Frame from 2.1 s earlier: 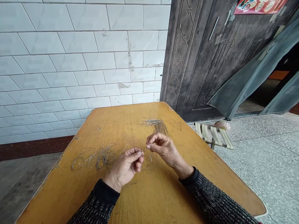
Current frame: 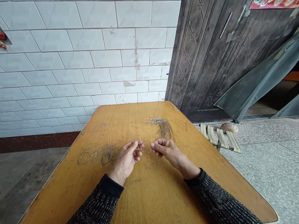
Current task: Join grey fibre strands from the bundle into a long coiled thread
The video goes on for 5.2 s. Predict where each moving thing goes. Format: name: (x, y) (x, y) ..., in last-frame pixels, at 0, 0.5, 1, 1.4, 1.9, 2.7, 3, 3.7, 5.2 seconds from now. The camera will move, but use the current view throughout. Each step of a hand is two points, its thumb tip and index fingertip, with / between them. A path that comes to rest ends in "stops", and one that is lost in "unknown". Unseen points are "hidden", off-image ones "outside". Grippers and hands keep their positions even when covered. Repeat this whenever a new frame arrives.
right hand: (150, 144)/(154, 151) (151, 142)/(155, 149) (149, 151)/(148, 148) (145, 154)/(145, 151) (145, 151)/(145, 152) (146, 149)/(146, 150) (149, 146)/(148, 151) (147, 146)/(149, 155) (147, 149)/(144, 155)

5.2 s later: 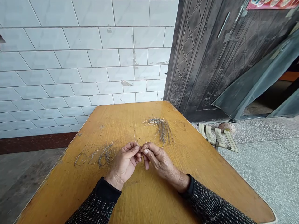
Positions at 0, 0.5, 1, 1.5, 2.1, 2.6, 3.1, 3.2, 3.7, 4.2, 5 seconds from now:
thin grey looped fibre strand: (142, 145) (142, 146) (144, 145) (143, 145) (143, 146) (127, 155) (125, 155) (124, 156) hidden hidden (126, 147)
left hand: (141, 147)/(138, 149) (140, 146)/(138, 147) (140, 147)/(139, 148) (139, 146)/(138, 148) (136, 143)/(140, 145) (114, 132)/(115, 132) (118, 135)/(120, 134) (119, 135)/(121, 135) (135, 144)/(137, 143) (143, 151)/(145, 151) (141, 150)/(143, 151)
right hand: (145, 150)/(142, 156) (147, 144)/(146, 149) (149, 142)/(145, 149) (149, 143)/(144, 152) (147, 142)/(150, 150) (140, 147)/(143, 153) (133, 152)/(136, 158) (134, 153)/(135, 157) (169, 124)/(166, 125) (170, 127)/(168, 127) (173, 124)/(170, 122)

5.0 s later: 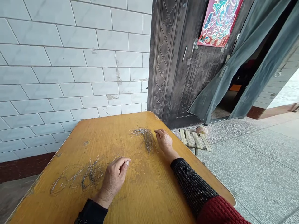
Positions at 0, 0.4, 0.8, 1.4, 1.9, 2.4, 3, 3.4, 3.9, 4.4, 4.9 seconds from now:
thin grey looped fibre strand: hidden hidden (149, 133) (154, 132) (154, 123) (154, 121) (155, 120) (150, 134) (137, 151) (129, 152) (130, 160)
left hand: (128, 163)/(130, 164) (127, 163)/(130, 165) (127, 163)/(131, 165) (126, 162)/(129, 165) (126, 162)/(129, 165) (126, 163)/(129, 165) (125, 163)/(129, 164) (128, 163)/(131, 162) (137, 158)/(141, 157) (127, 155)/(130, 155) (127, 159)/(131, 152)
right hand: (157, 133)/(155, 132) (153, 130)/(152, 130) (148, 131)/(149, 129) (156, 126)/(153, 127) (157, 119)/(154, 118) (156, 113)/(153, 113) (158, 115)/(155, 116) (152, 125)/(152, 126) (137, 147)/(138, 149) (137, 150)/(134, 148) (138, 160)/(132, 157)

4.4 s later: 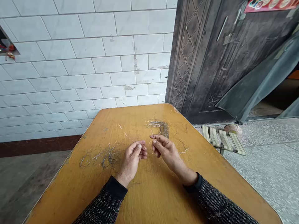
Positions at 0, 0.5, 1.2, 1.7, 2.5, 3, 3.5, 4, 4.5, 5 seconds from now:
thin grey looped fibre strand: (144, 141) (145, 149) (146, 150) (148, 151) (150, 154) (150, 151) (146, 148) stops
left hand: (142, 144)/(145, 144) (142, 148)/(147, 142) (144, 155)/(151, 152) (143, 160)/(150, 162) (146, 163)/(152, 165) (150, 155)/(152, 160) (146, 150)/(147, 152) (144, 150)/(144, 148) (144, 150)/(142, 147) (146, 152)/(145, 150)
right hand: (153, 141)/(150, 138) (154, 150)/(147, 146) (154, 152)/(147, 151) (152, 151)/(150, 152) (148, 148)/(151, 152) (149, 147)/(151, 149) (152, 147)/(150, 151) (153, 144)/(151, 147) stops

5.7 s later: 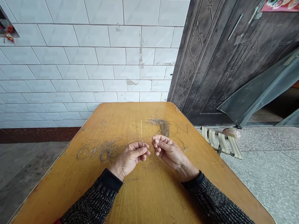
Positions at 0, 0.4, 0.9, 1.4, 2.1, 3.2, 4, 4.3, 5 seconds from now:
left hand: (148, 150)/(147, 148) (144, 144)/(143, 143) (145, 145)/(144, 144) (145, 145)/(145, 145) (147, 151)/(151, 153) (150, 148)/(149, 147) (149, 149)/(148, 150) (146, 146)/(146, 146) (147, 147)/(146, 146)
right hand: (156, 140)/(153, 140) (152, 147)/(149, 143) (149, 152)/(151, 146) (148, 151)/(151, 146) (155, 145)/(149, 141) (154, 142)/(151, 138) (152, 145)/(148, 143) (164, 139)/(155, 131) (156, 140)/(155, 140)

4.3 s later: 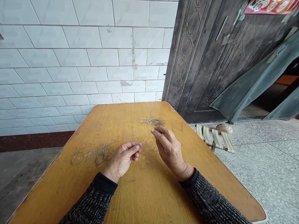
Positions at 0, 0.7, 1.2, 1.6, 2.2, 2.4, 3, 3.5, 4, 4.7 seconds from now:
left hand: (141, 147)/(141, 147) (142, 148)/(141, 147) (142, 148)/(141, 146) (139, 145)/(138, 144) (139, 144)/(141, 143) (142, 147)/(142, 145) (145, 150)/(144, 151) (145, 150)/(145, 150) (146, 153)/(145, 153) (143, 149)/(142, 149)
right hand: (158, 138)/(150, 132) (151, 140)/(151, 140) (154, 138)/(153, 138) (149, 139)/(148, 147) (150, 137)/(151, 146) (150, 137)/(150, 145) (146, 143)/(146, 147) (148, 144)/(145, 147) (147, 145)/(145, 150) (148, 141)/(150, 148)

